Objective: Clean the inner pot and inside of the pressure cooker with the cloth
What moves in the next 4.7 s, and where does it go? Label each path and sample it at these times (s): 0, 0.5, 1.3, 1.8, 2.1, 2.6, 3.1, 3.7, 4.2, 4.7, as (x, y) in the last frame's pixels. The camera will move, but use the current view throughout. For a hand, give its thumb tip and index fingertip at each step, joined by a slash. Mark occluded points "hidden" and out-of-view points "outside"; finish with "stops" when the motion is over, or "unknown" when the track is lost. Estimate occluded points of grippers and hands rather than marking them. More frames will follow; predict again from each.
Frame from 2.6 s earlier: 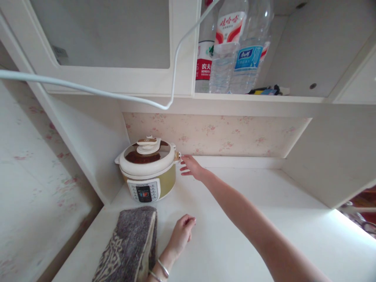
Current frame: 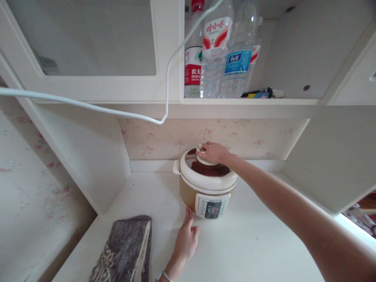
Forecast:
round pressure cooker lid: (208, 168) (207, 167) (223, 143) (240, 161) (250, 172) (267, 191) (268, 189) (265, 193) (264, 195) (263, 197)
left hand: (197, 226)/(190, 207) (197, 227)/(191, 207) (197, 226)/(190, 207) (198, 226)/(190, 208) (200, 228)/(191, 209) (199, 228)/(192, 208) (198, 229)/(193, 210) (197, 230)/(194, 212) (199, 229)/(196, 213) (181, 172)/(181, 179)
right hand: (196, 152)/(202, 149) (194, 149)/(203, 148) (220, 125)/(226, 124) unknown

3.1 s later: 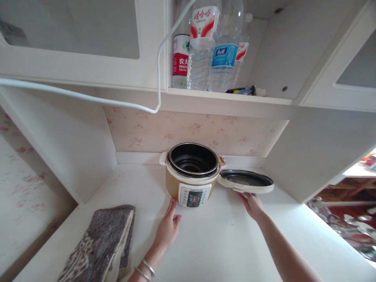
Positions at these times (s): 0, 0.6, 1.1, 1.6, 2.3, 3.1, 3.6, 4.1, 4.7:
round pressure cooker lid: (246, 181) (243, 185) (242, 186) stops
gold inner pot with black interior: (193, 160) (193, 160) (193, 160) (193, 160) (194, 160) (178, 131) (117, 153) (125, 178) (126, 183)
left hand: (180, 216)/(176, 199) (178, 217)/(177, 201) (180, 216)/(179, 202) (165, 162)/(166, 170) (177, 161)/(170, 164) (151, 131)/(149, 136) (81, 160)/(74, 166) unknown
right hand: (242, 190)/(244, 186) (237, 201)/(236, 200) (237, 205)/(238, 210) (226, 222)/(226, 222) (211, 163)/(218, 159) (206, 125)/(206, 118) (149, 146)/(148, 143) (148, 172)/(146, 170) (148, 177)/(146, 177)

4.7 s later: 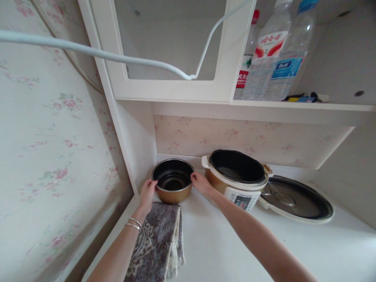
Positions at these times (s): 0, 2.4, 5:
gray patterned cloth: (159, 240) (173, 172) hidden
right hand: (193, 177)/(191, 177) (177, 178)/(170, 178) unknown

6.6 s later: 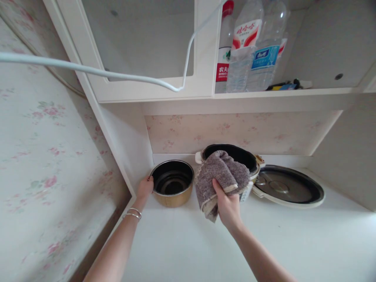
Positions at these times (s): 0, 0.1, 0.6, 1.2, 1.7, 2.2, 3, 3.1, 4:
gray patterned cloth: (220, 180) (226, 187) (195, 188) (198, 188) (194, 188) (195, 186) (193, 189) (195, 187) (193, 190)
left hand: (152, 177)/(154, 179) (152, 177)/(153, 178) (154, 183)/(153, 177) (159, 190)/(161, 184) (171, 192)/(172, 191) (166, 190)/(166, 189) (168, 193)/(171, 189) (164, 191)/(168, 185) (158, 187)/(161, 187)
right hand: (214, 182)/(217, 174) (217, 191)/(220, 185) (190, 198)/(191, 189) (194, 193)/(194, 187) (190, 193)/(189, 188) (191, 189)/(190, 186) (190, 192)/(189, 189) (191, 190)/(190, 187) (188, 192)/(188, 189)

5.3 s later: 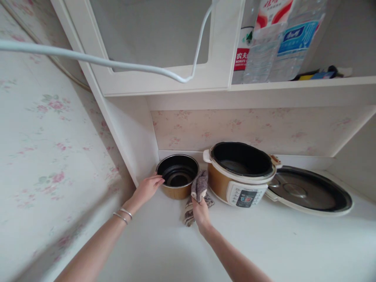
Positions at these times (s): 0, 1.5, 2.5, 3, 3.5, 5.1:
gold inner pot with black interior: (177, 175) (194, 171) stops
gray patterned cloth: (199, 193) (244, 206) (263, 166) (259, 157) (255, 166) hidden
left hand: (163, 181)/(165, 180) (218, 173)/(223, 179) (251, 161)/(251, 160) (247, 163)/(246, 163) (255, 162)/(252, 160) unknown
right hand: (193, 194)/(191, 193) (260, 223)/(245, 221) (258, 235)/(250, 236) (256, 233)/(247, 231) stops

